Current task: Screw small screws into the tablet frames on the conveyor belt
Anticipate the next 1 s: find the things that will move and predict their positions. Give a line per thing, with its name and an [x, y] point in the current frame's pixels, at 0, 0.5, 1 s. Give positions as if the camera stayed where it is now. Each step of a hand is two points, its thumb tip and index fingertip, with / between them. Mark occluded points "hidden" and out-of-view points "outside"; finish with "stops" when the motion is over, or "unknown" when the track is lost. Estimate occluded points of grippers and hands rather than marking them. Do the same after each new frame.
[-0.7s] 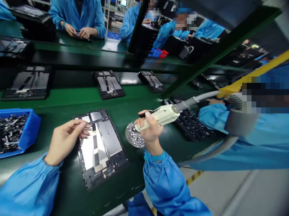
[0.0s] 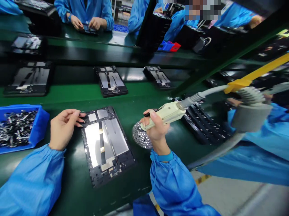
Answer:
cream electric screwdriver: [165, 115] [140, 106] [68, 91]
left hand: [82, 111]/[79, 113] [79, 116]/[79, 119] [80, 118]/[81, 119]
right hand: [151, 111]/[148, 116] [114, 105]/[112, 109] [48, 93]/[58, 100]

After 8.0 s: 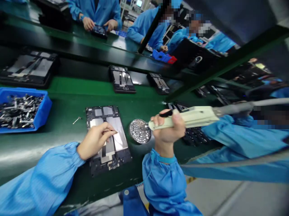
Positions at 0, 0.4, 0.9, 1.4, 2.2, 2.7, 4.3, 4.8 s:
cream electric screwdriver: [187, 118] [169, 115] [168, 115] [171, 120] [88, 86] [88, 87] hidden [182, 133]
black tablet frame: [107, 138] [107, 138] [107, 138] [107, 138] [107, 138] [107, 138] hidden [35, 69]
black tablet frame: [31, 67] [31, 67] [31, 67] [31, 67] [31, 67] [31, 67] [31, 67] [90, 76]
small metal bracket: [116, 133] [88, 105] [86, 100] [88, 108] [90, 112] [89, 113] hidden hidden
left hand: [115, 130]/[113, 133] [87, 101]/[85, 101] [85, 99]/[80, 102] [87, 107]/[84, 109] [87, 113]/[89, 114] [85, 114]/[89, 114] unknown
right hand: [179, 111]/[163, 115] [157, 109]/[152, 114] [155, 109]/[149, 113] [167, 115]/[156, 113] [72, 84]/[75, 90] [72, 86]/[77, 95] unknown

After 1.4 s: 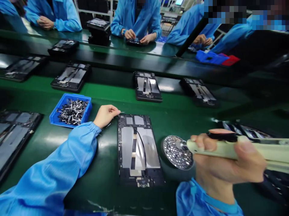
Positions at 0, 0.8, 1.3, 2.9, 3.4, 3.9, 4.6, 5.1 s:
cream electric screwdriver: [244, 150] [132, 96] [131, 96] hidden [266, 174] [260, 155] [222, 136] [217, 135]
black tablet frame: [138, 149] [138, 149] [138, 149] hidden [84, 77] stops
black tablet frame: [71, 76] [71, 76] [71, 76] [71, 76] [120, 84] [133, 79] [140, 148] [140, 148]
left hand: [121, 112]/[118, 114] [119, 117]/[121, 119] [118, 118]/[121, 118] unknown
right hand: [237, 141]/[213, 135] [118, 93]/[118, 98] [117, 94]/[118, 101] unknown

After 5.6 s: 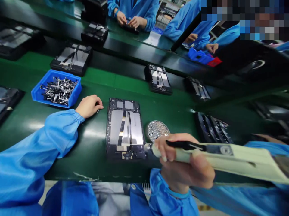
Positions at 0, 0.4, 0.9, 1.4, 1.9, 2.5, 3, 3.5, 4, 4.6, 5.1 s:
cream electric screwdriver: [217, 157] [180, 162] [171, 162] [225, 159] [206, 125] [201, 122] [205, 125] [194, 96] [123, 72] [121, 78] [150, 79]
small metal bracket: [98, 110] [101, 105] [138, 116] [137, 130] [119, 104] [110, 98] [113, 100] [112, 103] [114, 103] hidden hidden
left hand: [102, 107]/[100, 108] [102, 101]/[103, 102] [133, 116]/[133, 119] [139, 132]/[137, 134] [123, 104]/[118, 103] [113, 97]/[111, 96] [111, 97]/[109, 99] [109, 100]/[109, 102] [109, 103]/[111, 104] [106, 104]/[111, 103] [109, 100]/[107, 99]
right hand: [198, 155]/[173, 140] [163, 162]/[145, 149] [148, 159]/[137, 151] [219, 155]/[187, 137] [190, 117]/[178, 118] [185, 115]/[175, 117] [189, 118]/[177, 118] [172, 90]/[154, 95] [108, 69]/[109, 77] [105, 75]/[110, 81] unknown

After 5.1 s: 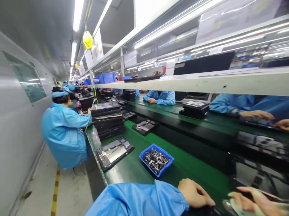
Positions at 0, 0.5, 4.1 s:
black tablet frame: [208, 212] outside hidden
left hand: [218, 205]/[215, 200] outside [164, 155]/[161, 152]

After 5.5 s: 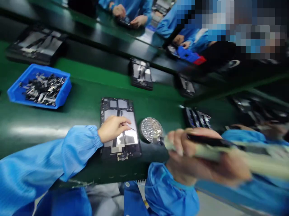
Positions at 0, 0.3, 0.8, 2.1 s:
cream electric screwdriver: [230, 154] [200, 119] [190, 115] [119, 72]
small metal bracket: [132, 128] [128, 115] [108, 94] [104, 101]
left hand: [130, 128]/[130, 128] [129, 116]/[122, 118] [107, 95]/[106, 94] [102, 101]/[102, 103]
right hand: [224, 150]/[189, 134] [190, 109]/[176, 112] [177, 107]/[169, 112] [102, 65]/[102, 76]

